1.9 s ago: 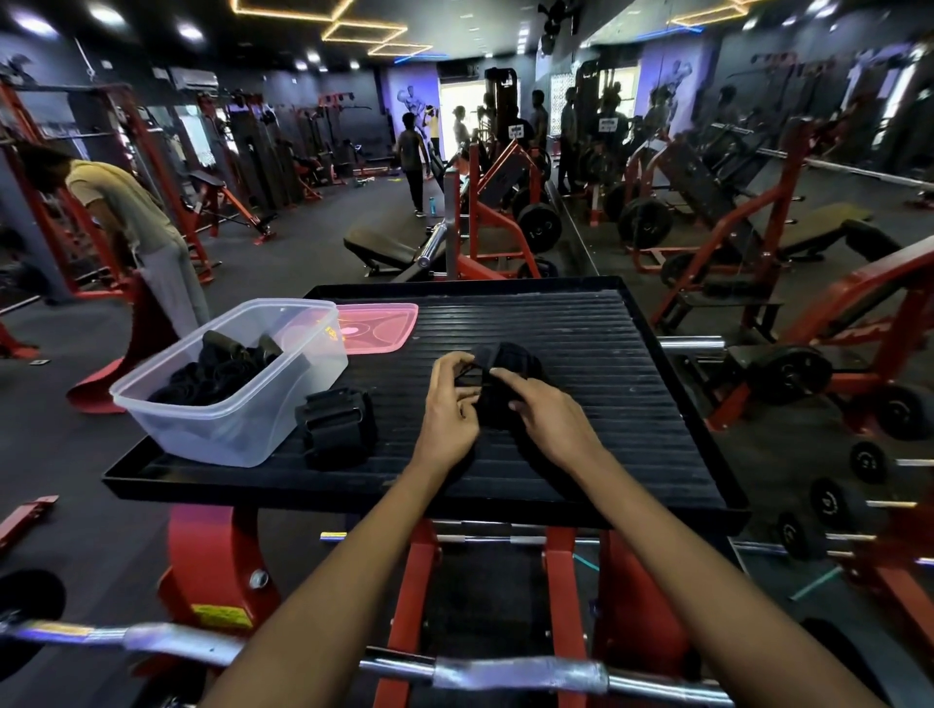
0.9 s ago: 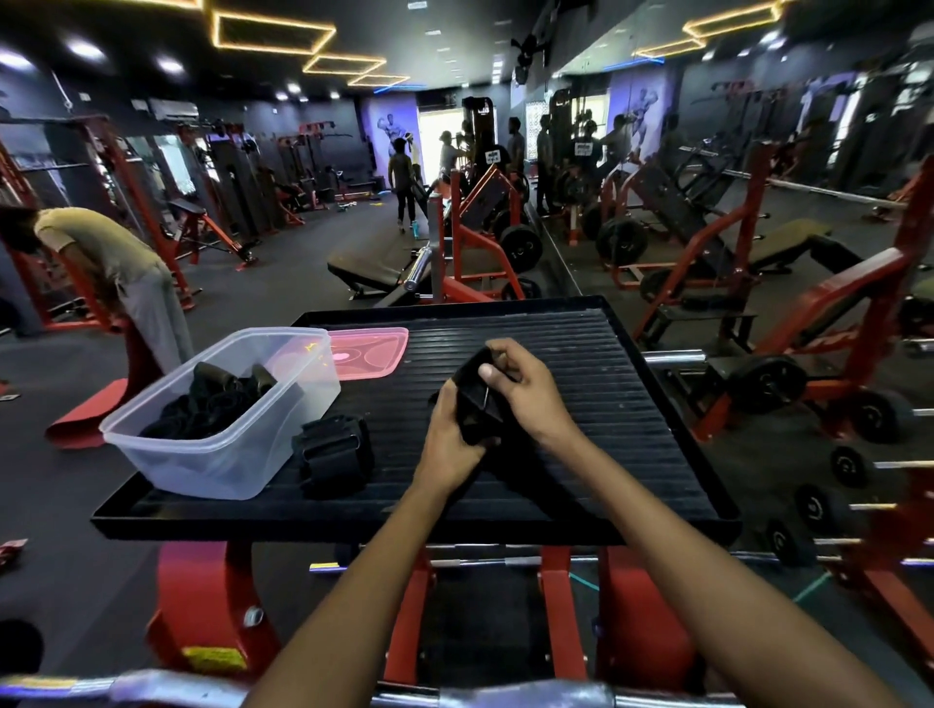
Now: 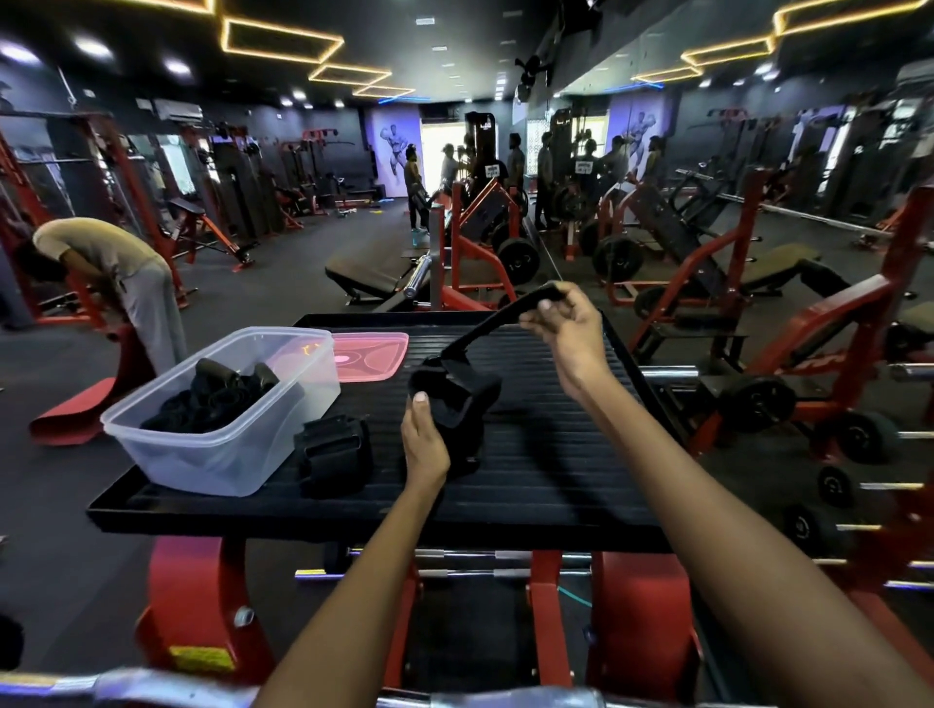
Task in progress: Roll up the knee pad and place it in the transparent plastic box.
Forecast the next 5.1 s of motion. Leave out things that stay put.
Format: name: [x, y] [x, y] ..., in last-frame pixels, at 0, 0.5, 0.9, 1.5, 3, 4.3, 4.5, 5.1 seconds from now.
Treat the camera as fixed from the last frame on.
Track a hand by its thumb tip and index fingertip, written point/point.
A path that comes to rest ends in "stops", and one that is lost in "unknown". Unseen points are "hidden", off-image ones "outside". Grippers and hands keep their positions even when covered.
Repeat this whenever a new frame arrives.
black knee pad with strap: [455, 406] [463, 397] [454, 406] [471, 400] [441, 405] [496, 420] [484, 417] [495, 436]
left hand: [418, 401]/[420, 394] [471, 414]/[457, 363] [454, 373]/[442, 357] [438, 329]/[458, 350] [394, 387]/[432, 396] [495, 418]/[459, 377] [480, 409]/[443, 383] [502, 421]/[482, 402]
right hand: [552, 304]/[552, 288] [581, 369]/[574, 353] [554, 376]/[565, 365] [499, 406]/[492, 397] [515, 419]/[515, 423] [504, 413]/[513, 402] [497, 417]/[501, 397] [494, 409]/[497, 405]

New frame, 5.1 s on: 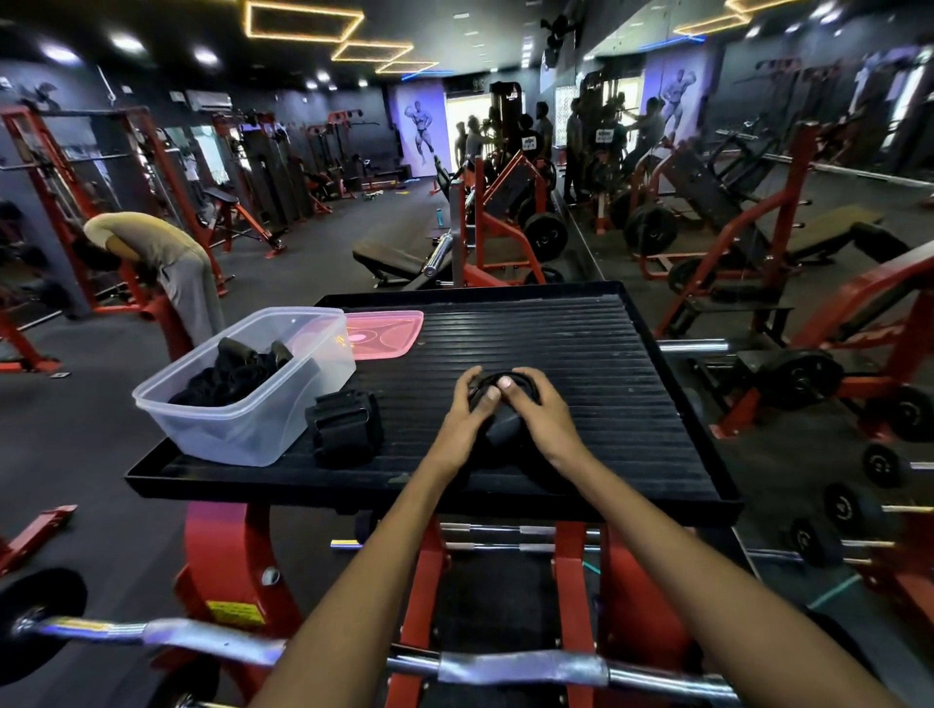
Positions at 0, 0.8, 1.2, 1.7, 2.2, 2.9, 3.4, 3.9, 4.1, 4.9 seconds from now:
black knee pad with strap: [501, 409] [483, 407] [484, 422] [480, 404] [487, 415] [485, 416] [501, 397] [494, 405] stops
left hand: [505, 394]/[489, 375] [452, 375]/[475, 378] [463, 371]/[484, 388] [458, 386]/[452, 376] [491, 389]/[476, 391] [493, 397]/[473, 382] [523, 425]/[486, 387] [507, 442]/[483, 388] [514, 442]/[484, 387] [504, 437]/[479, 385]
right hand: [499, 382]/[504, 378] [477, 439]/[498, 367] [465, 451]/[487, 376] [493, 418]/[505, 385] [512, 382]/[514, 376] [495, 414]/[491, 401] [508, 398]/[516, 373] [493, 429]/[505, 385] [490, 429]/[503, 390] [494, 410]/[498, 376]

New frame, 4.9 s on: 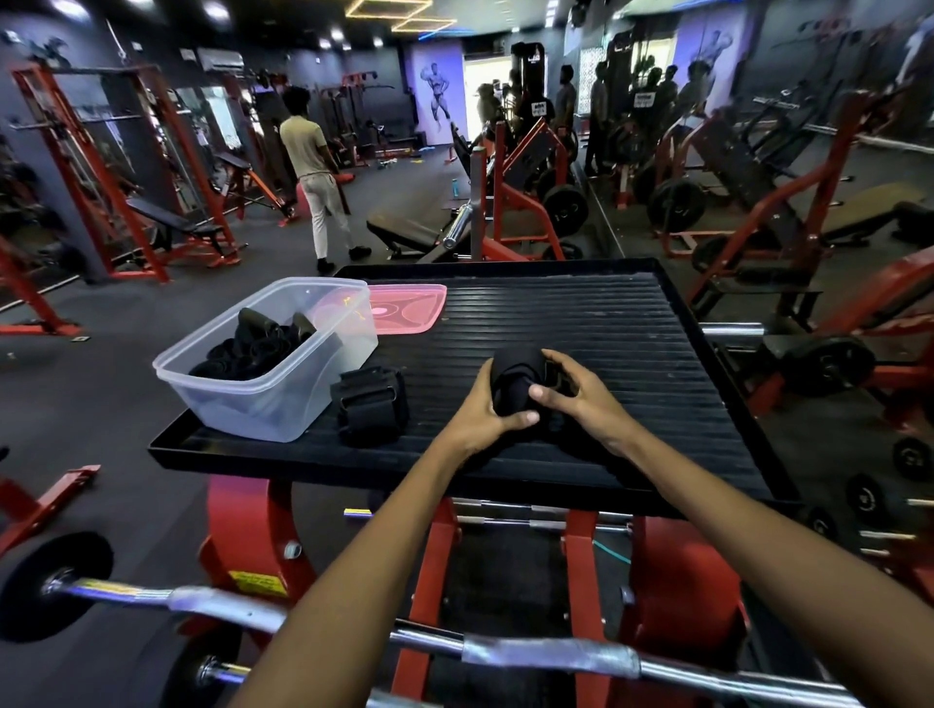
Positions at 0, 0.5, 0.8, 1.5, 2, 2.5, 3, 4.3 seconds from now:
black knee pad with strap: [524, 385] [533, 390] [531, 390] [469, 391] [447, 388] [360, 282] [313, 284] [269, 271]
rolled black knee pad: [371, 406] [371, 406] [371, 406] [373, 399] [376, 401] [276, 280] [247, 285] [359, 321]
left hand: [537, 421]/[510, 365] [530, 402]/[513, 368] [505, 420]/[491, 374] [409, 407]/[332, 365] [401, 420]/[361, 378] [294, 308]/[251, 260] [240, 298]/[210, 269] [242, 302]/[245, 281]
right hand: [529, 393]/[533, 357] [530, 385]/[547, 356] [535, 397]/[543, 358] [450, 396]/[487, 361] [418, 397]/[461, 356] [328, 275]/[366, 263] [292, 301]/[326, 268] [225, 269]/[272, 260]

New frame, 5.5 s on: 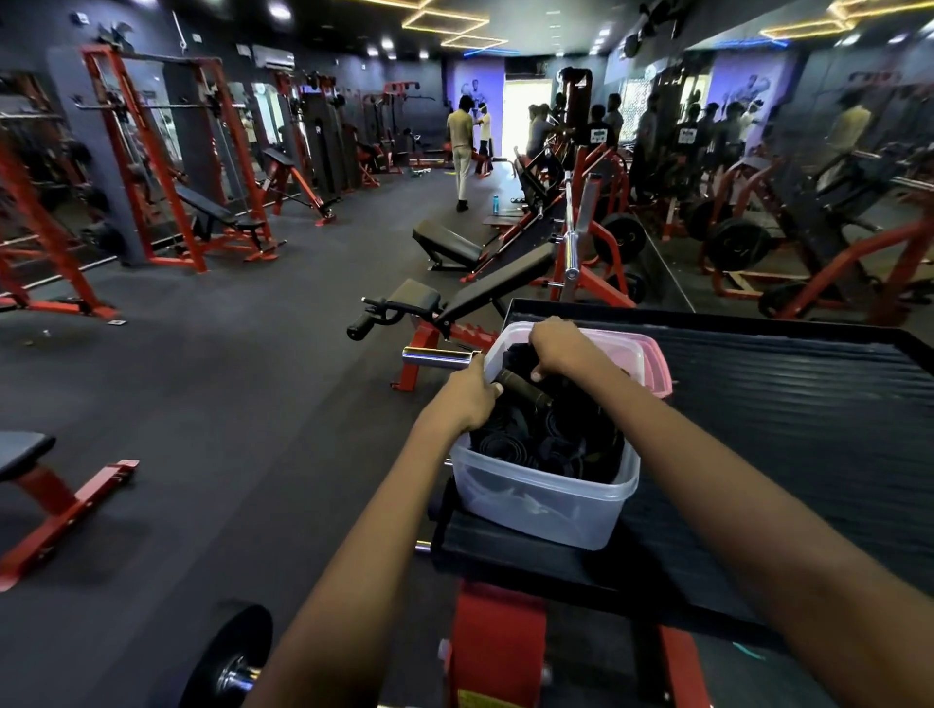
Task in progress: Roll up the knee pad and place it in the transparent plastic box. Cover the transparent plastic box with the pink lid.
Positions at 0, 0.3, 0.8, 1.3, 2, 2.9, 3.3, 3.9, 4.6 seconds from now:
pink plastic lid: [628, 365] [628, 365] [628, 365] [631, 363] [673, 330] [666, 246] [590, 340] [580, 374] [582, 378]
transparent plastic box: [549, 435] [548, 434] [556, 438] [566, 435] [586, 423] [600, 445] stops
left hand: [496, 385]/[489, 366] [497, 386]/[487, 367] [493, 384]/[486, 368] [497, 380]/[490, 370] [512, 371]/[496, 366] [573, 287]/[555, 319] [531, 348]/[508, 357] [516, 391]/[482, 396] [513, 402]/[487, 405]
right hand: [534, 379]/[542, 356] [535, 379]/[544, 359] [596, 323]/[592, 304] [631, 404]/[628, 396] [696, 341]/[684, 315] [741, 220]/[736, 187] [680, 340]/[668, 341] [674, 384]/[671, 390] [675, 416]/[659, 412]

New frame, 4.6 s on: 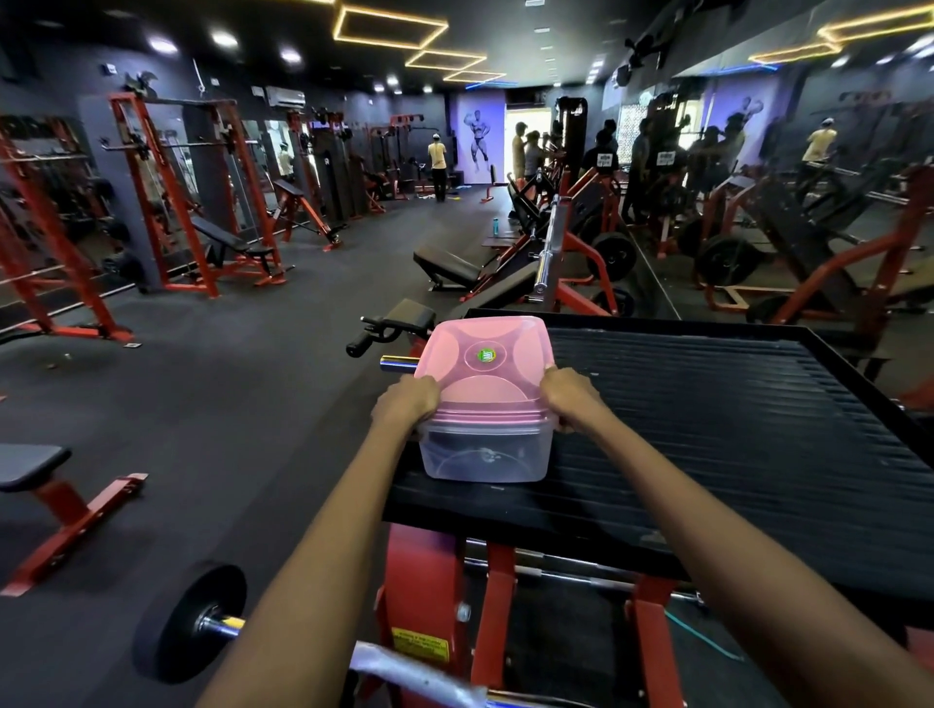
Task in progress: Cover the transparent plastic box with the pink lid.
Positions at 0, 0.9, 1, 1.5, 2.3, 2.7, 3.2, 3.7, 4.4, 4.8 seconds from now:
pink plastic lid: [487, 365] [485, 365] [485, 369] [484, 367] [484, 365] [486, 365] [487, 366] [486, 368] [492, 378] [496, 387]
left hand: [422, 381]/[409, 387] [419, 384]/[402, 389] [418, 384]/[399, 390] [478, 384]/[445, 370] [429, 373]/[409, 386] [426, 370]/[407, 384] [431, 381]/[411, 382] [422, 400]/[415, 395] [444, 329]/[432, 327] [437, 323]/[432, 332]
right hand: [552, 391]/[546, 391] [532, 395]/[551, 404] [532, 396]/[553, 404] [556, 422]/[546, 411] [544, 364]/[564, 372] [536, 364]/[558, 371] [549, 374]/[554, 383] [549, 371]/[559, 379] [526, 320]/[534, 322] [524, 323]/[530, 330]

